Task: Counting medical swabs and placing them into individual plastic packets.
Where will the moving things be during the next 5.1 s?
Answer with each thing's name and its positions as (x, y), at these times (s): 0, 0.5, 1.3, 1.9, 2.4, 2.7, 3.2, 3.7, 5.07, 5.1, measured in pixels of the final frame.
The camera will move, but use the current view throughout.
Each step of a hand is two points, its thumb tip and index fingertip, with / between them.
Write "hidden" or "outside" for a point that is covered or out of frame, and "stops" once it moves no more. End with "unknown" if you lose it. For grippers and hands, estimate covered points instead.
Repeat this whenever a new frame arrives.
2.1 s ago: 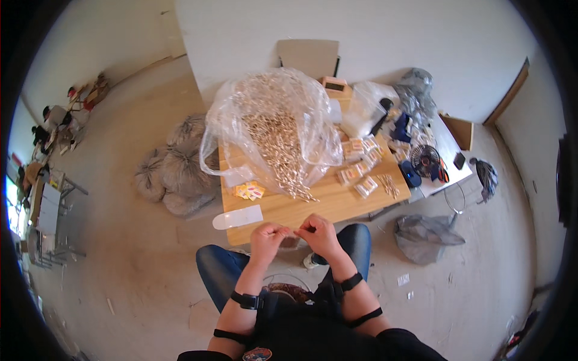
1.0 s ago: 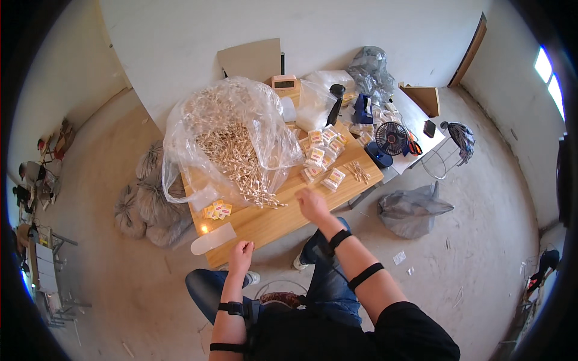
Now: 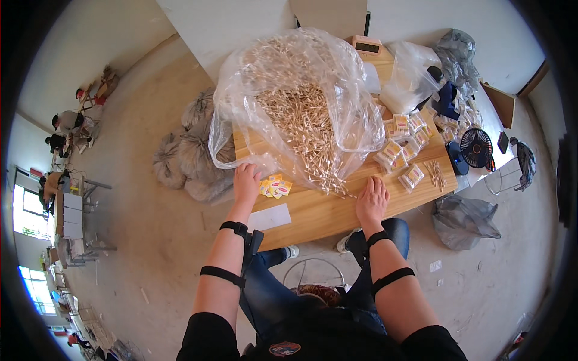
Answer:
small clear plastic packet: (259, 165) (259, 170) (302, 215) (290, 227) (272, 219) (268, 220) (244, 222) (234, 223) (221, 230) (221, 230)
left hand: (258, 174)/(254, 166) (257, 169)/(253, 169) (307, 222)/(302, 208) (293, 227)/(290, 222) (279, 219)/(273, 219) (275, 219)/(263, 220) (249, 222)/(240, 220) (241, 228)/(233, 211) (227, 228)/(222, 218) (225, 228)/(220, 218)

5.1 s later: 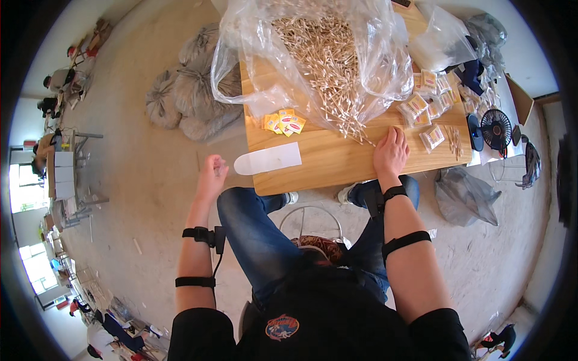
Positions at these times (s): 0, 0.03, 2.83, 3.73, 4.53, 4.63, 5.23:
small clear plastic packet: (220, 170) (220, 170) (242, 165) (249, 162) stops
left hand: (227, 168)/(222, 156) (225, 168)/(219, 157) (241, 172)/(238, 149) (256, 168)/(267, 137) (314, 161)/(309, 144) (315, 156)/(310, 142) (319, 162)/(313, 140)

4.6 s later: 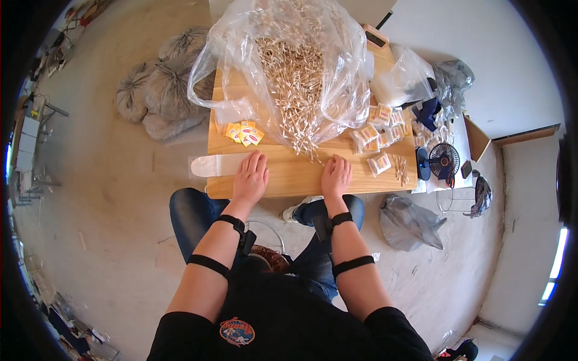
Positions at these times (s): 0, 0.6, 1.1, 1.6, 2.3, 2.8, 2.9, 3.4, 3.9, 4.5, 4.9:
small bunch of cotton swabs: hidden (283, 162) (280, 155) (274, 165) (280, 163) (279, 172) (279, 172) (272, 171) (281, 174) (277, 177) (277, 178)
left hand: (266, 169)/(264, 155) (270, 175)/(267, 154) (271, 176)/(268, 156) (272, 174)/(272, 154) (266, 174)/(270, 163) (262, 175)/(265, 169) (265, 176)/(267, 170) (267, 175)/(265, 162) (273, 181)/(276, 166) (272, 176)/(271, 159) (269, 176)/(269, 161)
right hand: (331, 161)/(337, 155) (295, 169)/(295, 166) (326, 162)/(327, 159) (281, 172)/(278, 163) (293, 166)/(292, 160) (295, 166)/(299, 160) (292, 163)/(298, 157) (281, 168)/(279, 166) (304, 166)/(306, 165) (302, 158)/(301, 152) (282, 156)/(284, 151)

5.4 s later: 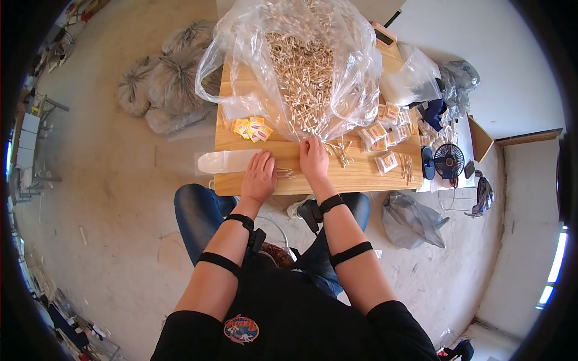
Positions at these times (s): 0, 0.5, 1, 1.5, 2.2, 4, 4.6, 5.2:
small bunch of cotton swabs: (284, 173) (285, 172) (295, 171) (284, 173) (282, 169) (282, 166) (286, 170) (280, 166)
left hand: (275, 169)/(273, 159) (276, 168)/(275, 157) (287, 170)/(282, 152) (277, 170)/(273, 163) (273, 167)/(270, 153) (277, 170)/(274, 151) (278, 170)/(275, 152) (282, 174)/(277, 153)
right hand: (302, 143)/(305, 144) (303, 138)/(306, 140) (306, 159)/(309, 159) (324, 147)/(329, 140) (288, 160)/(291, 158) (290, 156)/(291, 155) (295, 171)/(298, 157) (279, 174)/(284, 153)

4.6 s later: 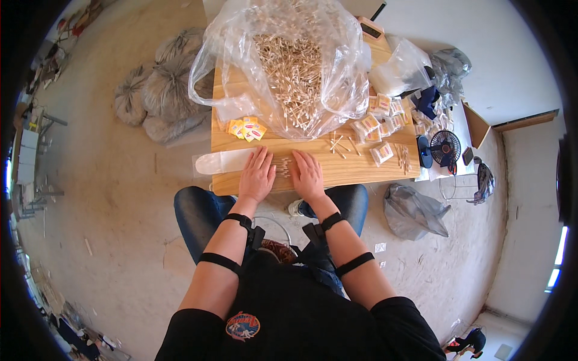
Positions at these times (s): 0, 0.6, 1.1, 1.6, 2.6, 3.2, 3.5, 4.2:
right hand: (292, 168)/(294, 153) (276, 171)/(279, 150) (296, 171)/(289, 170) (293, 170)/(288, 168) (293, 170)/(287, 164) (292, 168)/(286, 161) (291, 168)/(286, 159) (287, 164)/(283, 154)

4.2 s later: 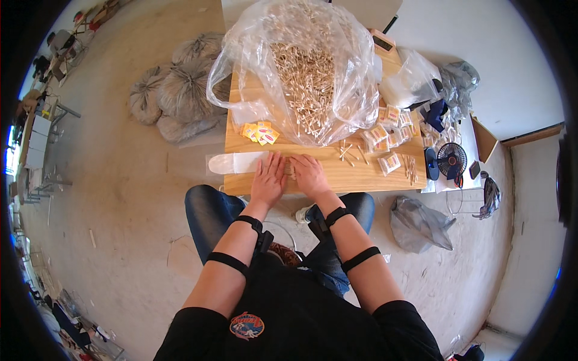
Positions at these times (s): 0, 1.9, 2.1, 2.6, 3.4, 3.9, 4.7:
small clear plastic packet: (220, 163) (216, 166) (220, 166) (223, 164) (234, 163) stops
small bunch of cotton swabs: (288, 168) (237, 164) stops
small yellow label card: hidden hidden hidden hidden (277, 135) (253, 159) (252, 161)
left hand: (285, 176)/(282, 157) (220, 155)/(212, 151) (221, 152)/(212, 152) (224, 151)/(217, 151) (229, 153)/(221, 149) (224, 150)/(221, 156) (227, 151)/(220, 157)
right hand: (295, 169)/(292, 160) (243, 175)/(250, 150) (243, 177)/(255, 151) (246, 171)/(252, 147) (274, 137)/(281, 132) (254, 158)/(258, 152) (255, 158)/(258, 155)

